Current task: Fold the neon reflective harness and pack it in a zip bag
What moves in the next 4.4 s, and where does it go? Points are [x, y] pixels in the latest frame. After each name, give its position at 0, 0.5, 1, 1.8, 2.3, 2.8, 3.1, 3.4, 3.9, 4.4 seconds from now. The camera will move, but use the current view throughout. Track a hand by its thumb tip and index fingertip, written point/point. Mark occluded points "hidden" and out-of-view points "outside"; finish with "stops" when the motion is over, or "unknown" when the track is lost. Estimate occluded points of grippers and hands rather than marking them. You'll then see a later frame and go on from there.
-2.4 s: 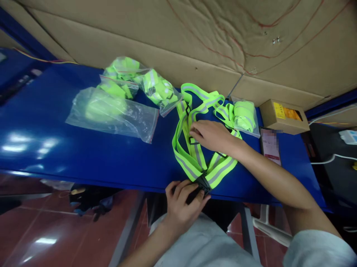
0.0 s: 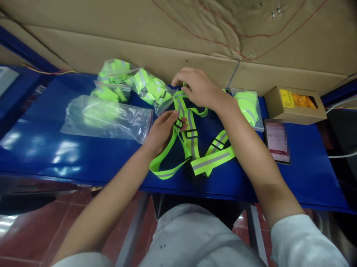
neon reflective harness: [194, 133] [193, 132] [192, 132] [194, 130] [197, 130] [200, 126] [200, 125] [199, 127] [198, 133] [205, 134]
left hand: [180, 110]/[181, 114] [178, 109]/[176, 112] [177, 108]/[176, 112] [178, 96]/[168, 99] [177, 79]/[174, 82] [179, 77]/[174, 77] [177, 76]/[175, 78] [179, 80]/[177, 80] [180, 101]/[173, 91] [196, 136]/[194, 139]
right hand: [185, 90]/[171, 90] [180, 104]/[174, 107] [180, 100]/[170, 98] [182, 155]/[187, 158] [195, 164]/[197, 171] [173, 131]/[190, 142] [172, 137]/[189, 146] [180, 148]/[181, 149] [193, 153]/[207, 150] [203, 140]/[209, 138]

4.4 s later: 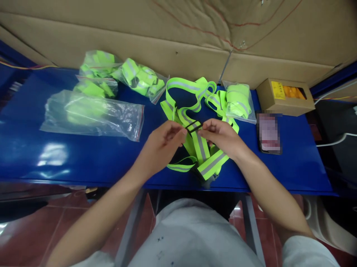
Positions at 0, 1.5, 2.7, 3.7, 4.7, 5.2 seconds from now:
left hand: [188, 129]/[186, 132] [190, 90]/[195, 103] [177, 94]/[183, 91] [222, 156]/[222, 138] [226, 149]/[214, 157] [223, 150]/[214, 159]
right hand: [196, 134]/[202, 132] [199, 173]/[206, 169] [193, 168]/[193, 149] [225, 145]/[219, 143] [224, 140]/[232, 151] [222, 146]/[230, 148]

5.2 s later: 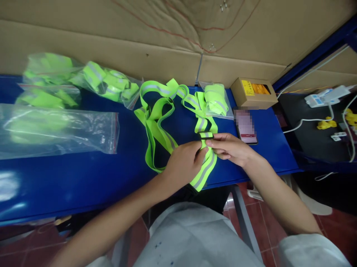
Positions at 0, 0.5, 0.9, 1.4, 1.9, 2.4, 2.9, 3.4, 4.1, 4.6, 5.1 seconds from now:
left hand: [207, 149]/[199, 159] [206, 151]/[201, 159] [205, 150]/[203, 156] [201, 147]/[195, 156] [198, 144]/[197, 148] [206, 145]/[199, 134] [202, 144]/[193, 143] [199, 147]/[188, 155] [201, 135]/[192, 143] [196, 152]/[190, 160] [192, 150]/[186, 160]
right hand: [204, 145]/[213, 145] [204, 144]/[214, 143] [202, 138]/[210, 145] [207, 147]/[193, 137] [202, 148]/[196, 138] [205, 147]/[196, 129] [204, 151]/[193, 132] [206, 140]/[196, 128] [203, 136]/[191, 126] [203, 129]/[191, 123] [201, 126]/[188, 120]

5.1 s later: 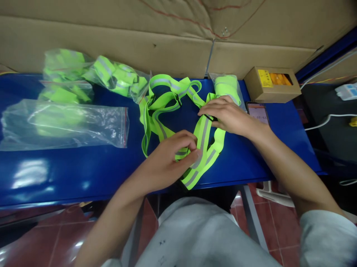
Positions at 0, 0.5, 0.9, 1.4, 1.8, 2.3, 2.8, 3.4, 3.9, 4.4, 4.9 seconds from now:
left hand: [201, 147]/[194, 157] [199, 187]/[198, 179] [197, 182]/[200, 180] [195, 180]/[198, 177] [194, 148]/[199, 137] [199, 163]/[198, 159] [198, 171]/[197, 162] [202, 176]/[202, 166] [201, 176]/[201, 166] [208, 179]/[207, 164] [194, 169]/[204, 164]
right hand: [210, 121]/[197, 115] [206, 133]/[193, 124] [206, 114]/[200, 105] [216, 127]/[213, 129] [216, 137]/[206, 141] [215, 119]/[202, 110] [206, 115]/[197, 112] [163, 122]/[161, 115] [161, 109]/[155, 107] [225, 136]/[221, 129] [220, 133]/[215, 127]

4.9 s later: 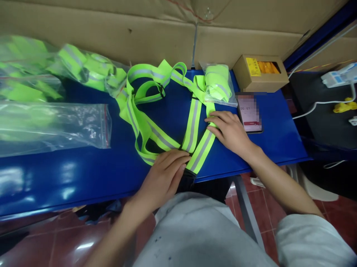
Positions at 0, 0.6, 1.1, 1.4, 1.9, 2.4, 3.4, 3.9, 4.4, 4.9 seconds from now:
neon reflective harness: [170, 122] [170, 120] [170, 120] [172, 116] [173, 117] [175, 122] [175, 119] [176, 120] [168, 115] [169, 117]
left hand: [183, 165]/[193, 160] [181, 171]/[190, 160] [175, 175]/[191, 170] [193, 154]/[204, 146] [169, 167]/[180, 163] [168, 134]/[169, 115] [219, 159]/[213, 144] [215, 152]/[210, 159] [203, 144]/[200, 153] [208, 149]/[204, 160]
right hand: [209, 127]/[205, 121] [216, 118]/[210, 115] [211, 132]/[204, 116] [217, 132]/[203, 121] [218, 141]/[204, 133] [196, 180]/[192, 154] [221, 134]/[226, 136] [229, 123]/[210, 134] [221, 108]/[206, 126] [222, 102]/[210, 126]

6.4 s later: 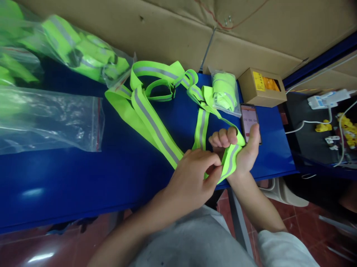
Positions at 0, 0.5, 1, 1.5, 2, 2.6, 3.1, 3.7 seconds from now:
neon reflective harness: [180, 125] [177, 124] [178, 125] [177, 127] [179, 129] [175, 127] [174, 128] [171, 121]
left hand: [216, 166]/[215, 175] [212, 174]/[210, 185] [211, 156]/[211, 160] [210, 160]/[209, 165] [213, 154]/[215, 163] [208, 169]/[211, 160] [199, 195]/[202, 187] [204, 185]/[202, 180]
right hand: [261, 117]/[237, 145] [241, 105]/[230, 126] [233, 96]/[222, 122] [232, 90]/[217, 114] [235, 89]/[215, 112] [222, 107]/[216, 111] [205, 174]/[201, 168] [202, 145]/[206, 143]

